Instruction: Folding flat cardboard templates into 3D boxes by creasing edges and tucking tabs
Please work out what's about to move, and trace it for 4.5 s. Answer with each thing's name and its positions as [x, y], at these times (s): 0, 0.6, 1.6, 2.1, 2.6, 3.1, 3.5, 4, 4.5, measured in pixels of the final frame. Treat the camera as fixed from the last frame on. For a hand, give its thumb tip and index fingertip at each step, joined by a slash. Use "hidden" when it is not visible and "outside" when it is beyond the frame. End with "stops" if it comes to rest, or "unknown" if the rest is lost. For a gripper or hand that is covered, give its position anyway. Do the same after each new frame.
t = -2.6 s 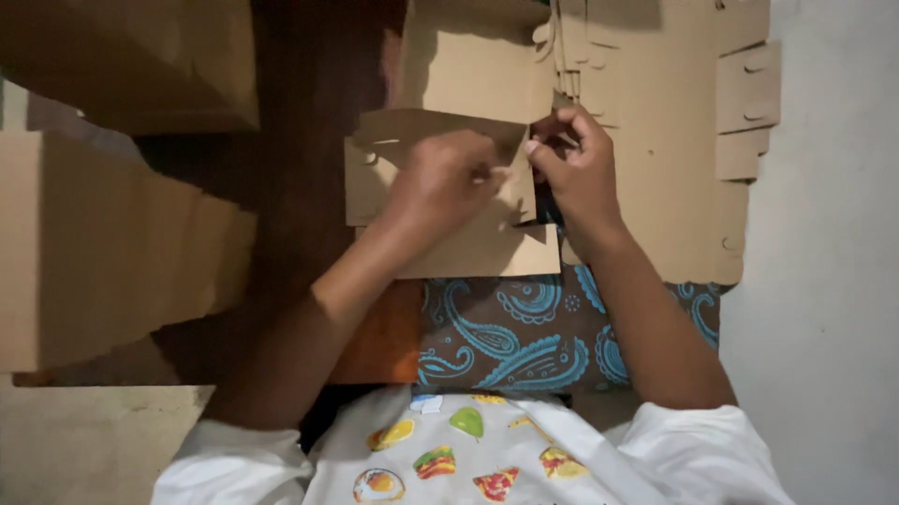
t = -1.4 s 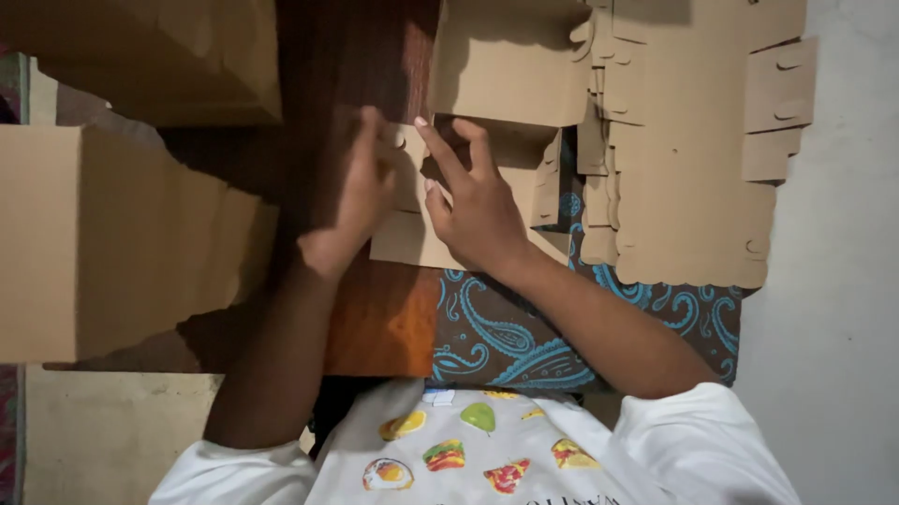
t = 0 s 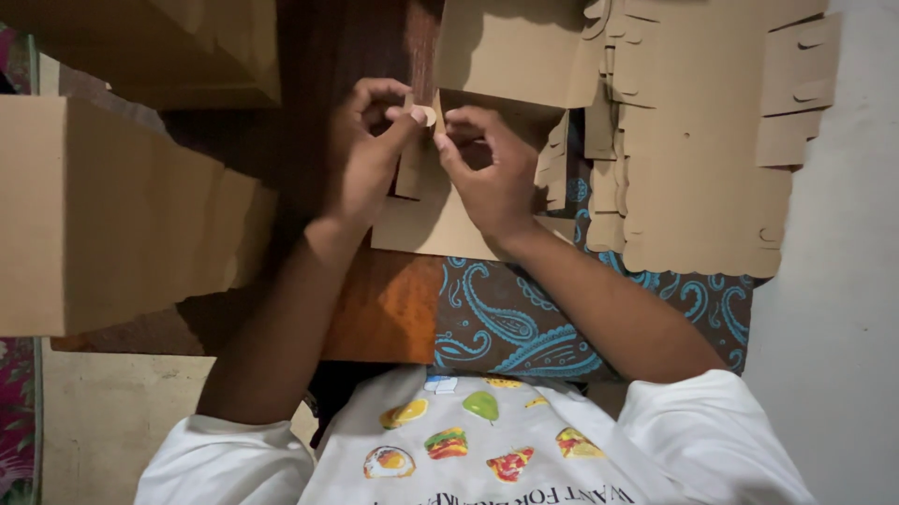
left hand: [421, 113]/[408, 92] [424, 112]/[417, 108] [428, 116]/[430, 125] [429, 116]/[430, 121] [426, 115]/[425, 108] [431, 115]/[422, 115] [434, 117]/[425, 115] [425, 118]/[425, 80] [560, 247]/[552, 248]
right hand: [441, 136]/[448, 117] [435, 145]/[447, 120] [441, 133]/[445, 104] [437, 133]/[439, 104] [434, 133]/[434, 113] [438, 142]/[437, 105] [441, 146]/[440, 123] [544, 188]/[539, 143] [553, 176]/[547, 142]

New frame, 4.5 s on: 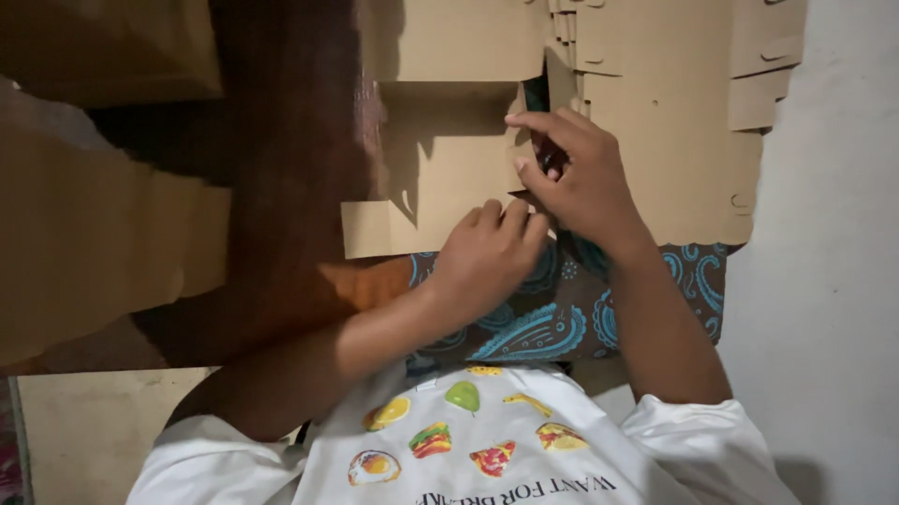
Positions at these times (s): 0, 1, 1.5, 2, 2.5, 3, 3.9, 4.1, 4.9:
brown cardboard clamshell box: [449, 115] [460, 89] [467, 80] [470, 71] [462, 72] [466, 73] [450, 71] stops
left hand: [531, 230]/[523, 232] [528, 188]/[501, 143] [529, 173]/[513, 152] [525, 179]/[516, 138] [519, 170]/[510, 126] [522, 175]/[513, 129] [501, 158]/[512, 118] [505, 164]/[511, 125] [505, 156]/[516, 125]
right hand: [518, 157]/[508, 120] [525, 148]/[541, 86] [531, 155]/[545, 80] [530, 148]/[550, 86] [533, 146]/[546, 124] [533, 155]/[543, 128] [526, 152]/[528, 137] [520, 150]/[526, 135] [509, 146]/[522, 131]

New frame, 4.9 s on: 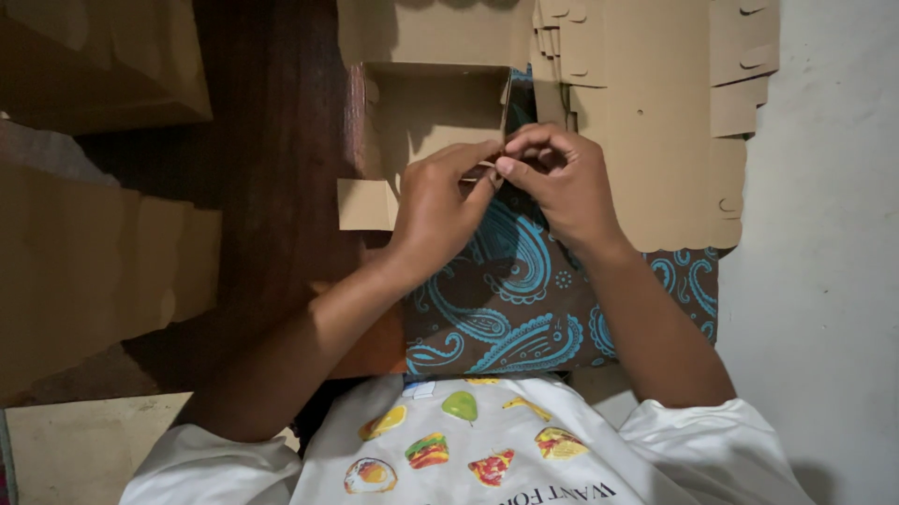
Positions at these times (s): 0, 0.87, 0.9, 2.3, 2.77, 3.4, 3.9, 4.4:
brown cardboard clamshell box: [435, 87] [447, 80] [449, 79] [456, 78] [456, 71] [473, 64] [468, 61] [467, 60]
left hand: [494, 170]/[503, 139] [439, 129]/[410, 137] [420, 114]/[377, 129] [373, 136]/[375, 144] [373, 141]/[375, 144] [404, 151]/[400, 145] [406, 142]/[402, 146] [396, 134]/[395, 136]
right hand: [498, 160]/[509, 144] [517, 148]/[524, 138] [517, 147]/[523, 138] [407, 202]/[398, 195] [420, 168]/[427, 144] [426, 131]/[410, 113] [417, 146]/[405, 116] [419, 146]/[423, 124]

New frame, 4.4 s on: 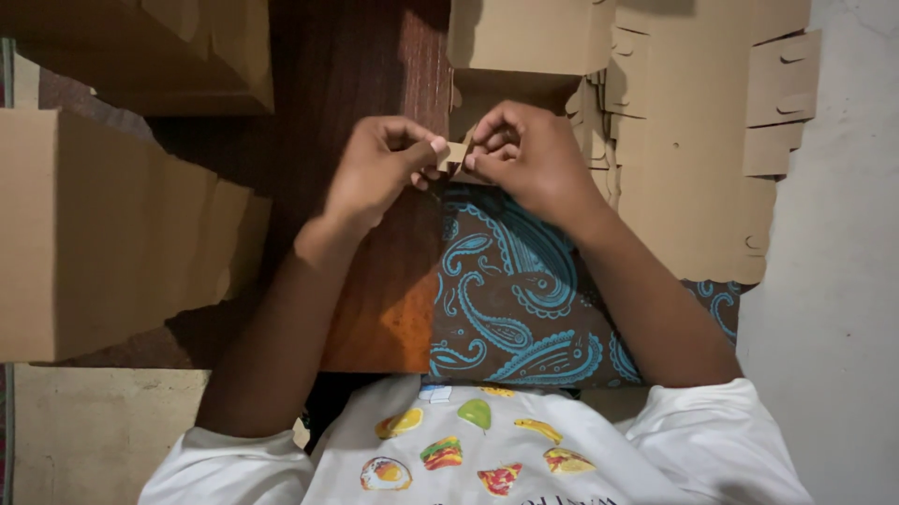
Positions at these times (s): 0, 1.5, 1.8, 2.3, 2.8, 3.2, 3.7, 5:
left hand: [445, 144]/[443, 145] [440, 139]/[446, 145] [447, 146]/[438, 167] [448, 150]/[423, 168] [452, 143]/[452, 164] [459, 147]/[467, 168] [462, 153]/[462, 166] [462, 157]/[432, 154]
right hand: [470, 157]/[475, 137] [467, 161]/[465, 140] [467, 163]/[473, 140] [478, 161]/[458, 151] [475, 163]/[475, 142] [467, 173]/[466, 151] [461, 170]/[465, 152] [503, 121]/[493, 102]

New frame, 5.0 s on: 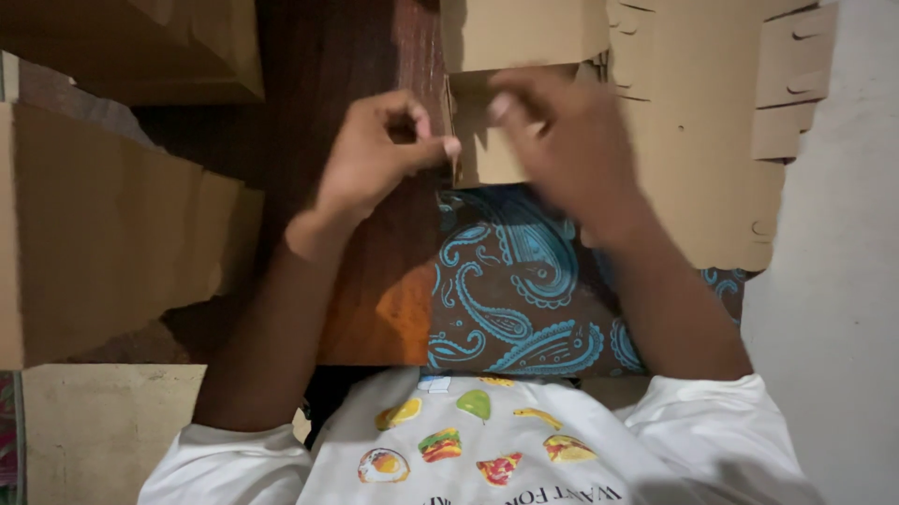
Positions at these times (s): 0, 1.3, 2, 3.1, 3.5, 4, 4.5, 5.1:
brown cardboard clamshell box: [520, 79] [496, 63] [495, 100] [488, 112] [479, 110] [480, 107] [481, 99] [478, 96]
left hand: [458, 145]/[426, 142] [423, 62]/[409, 18] [397, 147]/[434, 51] [455, 169]/[438, 66] [461, 182]/[432, 59] [466, 162]/[438, 62] [452, 144]/[440, 58] [458, 155]/[437, 53]
right hand: [498, 106]/[489, 86] [583, 54]/outside [571, 103]/[571, 76] [547, 161]/[546, 118] [533, 165]/[530, 119] [528, 165]/[539, 120] [527, 158]/[541, 118] [520, 165]/[530, 128]

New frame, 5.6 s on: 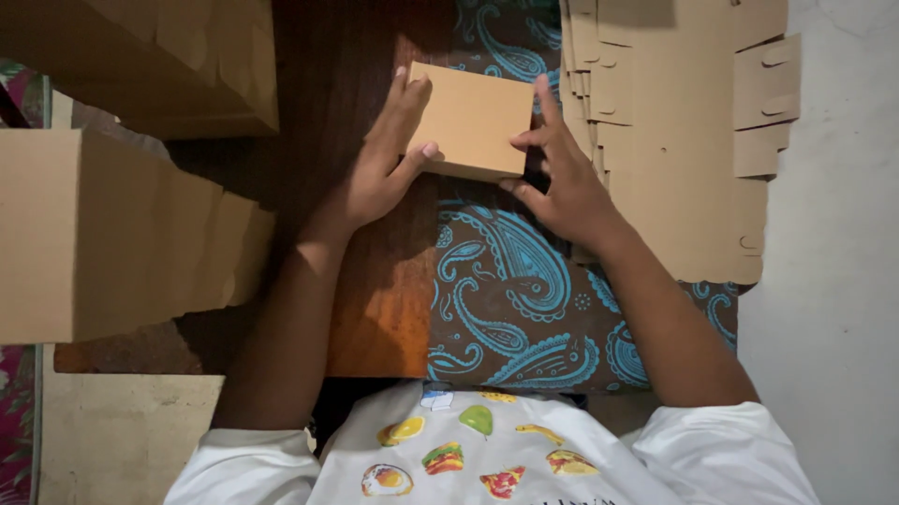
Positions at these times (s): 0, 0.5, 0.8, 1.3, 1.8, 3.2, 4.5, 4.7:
brown cardboard clamshell box: [469, 121] [488, 104] [629, 12] hidden hidden hidden hidden hidden
flat die-cut cardboard template: [680, 140] [680, 140] [680, 140] [680, 140] [680, 140] [680, 140] [762, 114] [798, 129]
left hand: [432, 144]/[426, 83] [445, 152]/[424, 75] [458, 152]/[460, 101] [460, 164]/[464, 135] [467, 175]/[470, 149] [472, 176]/[481, 161] [470, 170]/[476, 162] [468, 165]/[473, 161]
right hand: [505, 186]/[515, 146] [533, 160]/[546, 108] [685, 8]/outside outside [582, 40]/outside [596, 137]/[600, 138] [862, 114]/[841, 99] outside

